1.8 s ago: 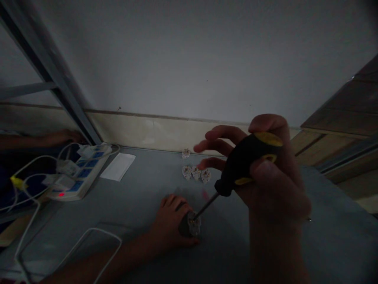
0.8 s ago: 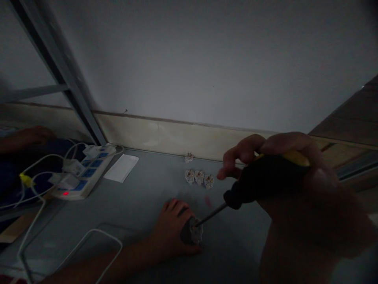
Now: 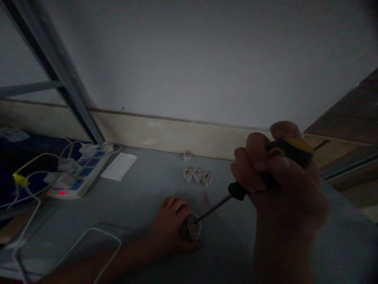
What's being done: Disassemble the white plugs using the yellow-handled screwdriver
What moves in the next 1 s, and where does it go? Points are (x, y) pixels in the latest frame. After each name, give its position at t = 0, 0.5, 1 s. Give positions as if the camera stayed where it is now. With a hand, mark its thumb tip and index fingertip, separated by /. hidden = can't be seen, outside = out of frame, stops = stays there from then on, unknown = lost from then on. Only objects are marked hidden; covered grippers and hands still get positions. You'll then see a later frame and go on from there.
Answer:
right hand: (282, 162)/(293, 143) (310, 171)/(268, 146) (264, 161)/(292, 144)

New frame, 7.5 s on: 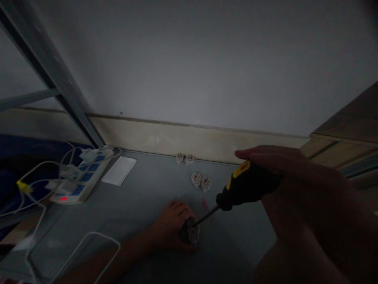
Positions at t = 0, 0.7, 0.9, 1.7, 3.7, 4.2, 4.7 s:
yellow and black screwdriver: (239, 188) (240, 196) (242, 196) (252, 192) hidden hidden (237, 190)
right hand: (260, 186)/(249, 162) (250, 190)/(261, 164) unknown

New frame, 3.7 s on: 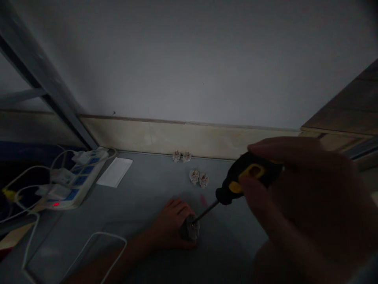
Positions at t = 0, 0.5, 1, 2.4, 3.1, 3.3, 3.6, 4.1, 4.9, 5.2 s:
yellow and black screwdriver: hidden hidden (236, 183) (239, 180) (244, 177) (245, 177) (260, 170) (280, 161) (267, 156) (250, 161)
left hand: (196, 251)/(195, 218) (196, 251)/(194, 218) (195, 250)/(194, 218) (196, 250)/(194, 219) (195, 249)/(194, 219) (194, 249)/(195, 218) (194, 249)/(195, 218) (190, 217)/(191, 202) (178, 203)/(182, 203) (178, 203)/(181, 204)

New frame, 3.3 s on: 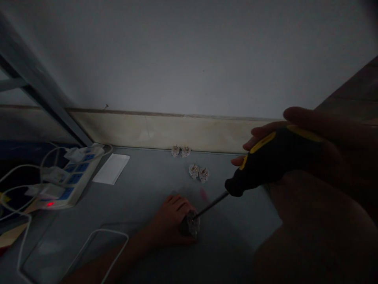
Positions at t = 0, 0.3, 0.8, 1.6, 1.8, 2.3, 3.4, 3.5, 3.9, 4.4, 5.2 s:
yellow and black screwdriver: (254, 172) (272, 163) (291, 154) (277, 150) (256, 157) hidden (206, 192) stops
white plug: (193, 224) (193, 225) (194, 226) (194, 226) (194, 226) (192, 226) (185, 226) (184, 226) (187, 225) (198, 239) (198, 249)
clear plug cover: hidden hidden hidden hidden hidden hidden hidden hidden hidden (198, 204) (191, 214)
small screw: hidden hidden (191, 201) hidden hidden hidden (181, 198) stops
left hand: (195, 244)/(195, 213) (195, 244)/(195, 213) (191, 213)/(191, 198) (178, 199)/(182, 199) (178, 199)/(181, 199) (197, 243)/(190, 207) (186, 239)/(188, 215) (187, 238)/(185, 216) (195, 239)/(188, 219) (202, 262)/(197, 227) (194, 231)/(190, 203)

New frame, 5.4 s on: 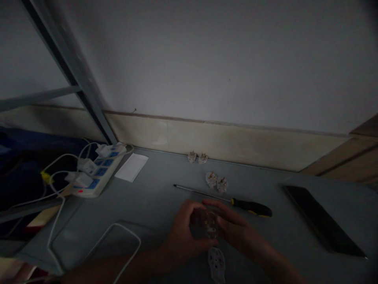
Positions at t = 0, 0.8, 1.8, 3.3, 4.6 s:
left hand: (213, 242)/(205, 213) (206, 237)/(206, 213) (207, 236)/(208, 213) (215, 245)/(214, 217) (214, 242)/(213, 216)
right hand: (217, 218)/(204, 204) (208, 222)/(204, 222) (217, 207)/(213, 207) (221, 213)/(217, 212) (214, 223)/(213, 224)

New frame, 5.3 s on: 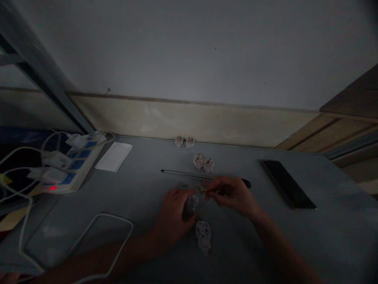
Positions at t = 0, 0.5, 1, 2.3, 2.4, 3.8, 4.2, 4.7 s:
left hand: (193, 213)/(197, 194) (196, 218)/(194, 197) (191, 214)/(190, 189) (204, 242)/(199, 207) (203, 232)/(199, 203) (186, 213)/(189, 193) (186, 213)/(195, 191) (185, 217)/(199, 195)

